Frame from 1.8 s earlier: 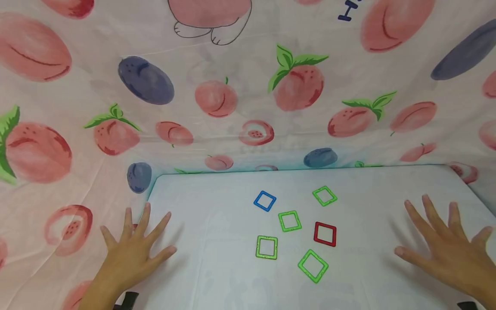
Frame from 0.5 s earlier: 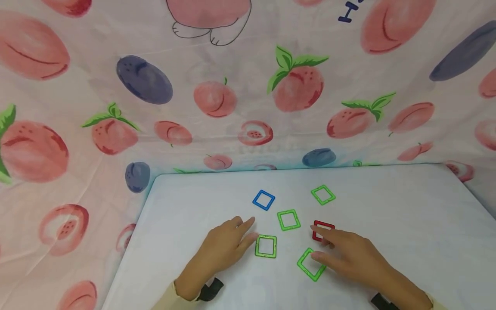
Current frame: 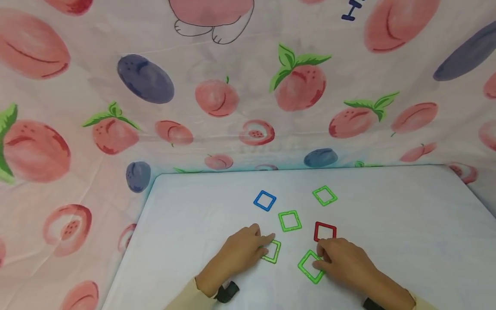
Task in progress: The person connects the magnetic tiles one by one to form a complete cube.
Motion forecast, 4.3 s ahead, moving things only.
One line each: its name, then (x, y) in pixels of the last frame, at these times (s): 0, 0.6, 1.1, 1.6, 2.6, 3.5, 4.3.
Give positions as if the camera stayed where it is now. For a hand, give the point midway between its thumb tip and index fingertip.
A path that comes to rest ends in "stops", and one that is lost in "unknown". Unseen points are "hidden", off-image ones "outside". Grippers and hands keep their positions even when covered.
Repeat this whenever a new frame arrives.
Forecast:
green square magnetic tile: (270, 251) (272, 259) (272, 259) (273, 259) (275, 259) (281, 258) (282, 259)
green square magnetic tile: (312, 266) (307, 263) (303, 260) (294, 256) (287, 254) (283, 245) (280, 245)
left hand: (273, 243) (273, 249) (276, 259) (277, 258) (279, 259) (274, 245) (274, 245)
right hand: (318, 263) (317, 263) (312, 260) (305, 257) (286, 256) (289, 248) (294, 235)

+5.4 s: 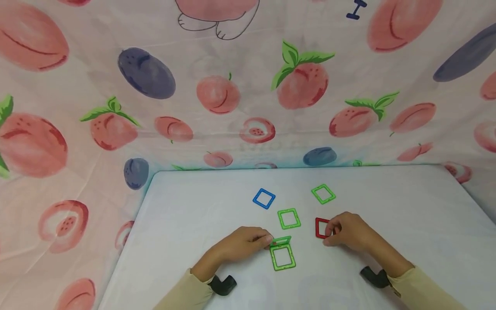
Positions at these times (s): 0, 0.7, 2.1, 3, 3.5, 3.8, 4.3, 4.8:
green square magnetic tile: (281, 242) (280, 242) (281, 238) (274, 242) (268, 251) stops
red square magnetic tile: (325, 228) (317, 232) (295, 240) (288, 239) (278, 240) stops
right hand: (326, 240) (319, 243) (296, 245) (292, 243) (283, 238) (283, 237) (287, 226) (295, 231)

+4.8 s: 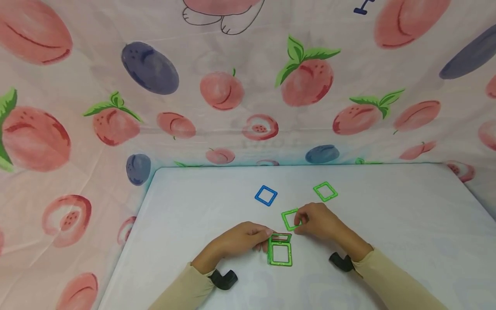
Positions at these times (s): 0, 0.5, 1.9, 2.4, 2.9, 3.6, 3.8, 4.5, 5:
green square magnetic tile: (281, 253) (283, 249) (284, 246) stops
green square magnetic tile: (270, 249) (272, 248) (274, 248) (276, 252) (278, 252) (283, 252) stops
green square magnetic tile: (293, 219) (302, 221) (293, 234) (289, 233) (288, 232) (283, 229) stops
green square magnetic tile: (325, 191) (325, 191) (325, 191) (325, 192) (322, 213) (302, 239) (297, 241) stops
right hand: (297, 229) (304, 231) (297, 223) (329, 201) (325, 222) (301, 240) (296, 239) stops

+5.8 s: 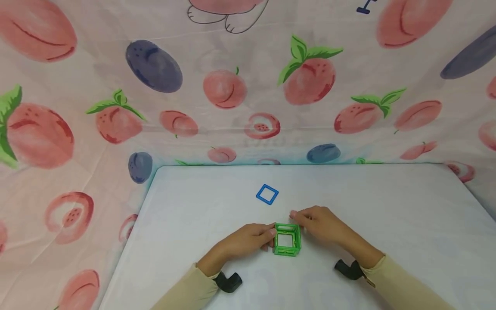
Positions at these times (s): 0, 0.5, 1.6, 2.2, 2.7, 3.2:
blue square magnetic tile: (267, 194) (267, 194) (293, 221) (285, 236) stops
right hand: (292, 220) (277, 199) (294, 231) (288, 248) (296, 224) (296, 238)

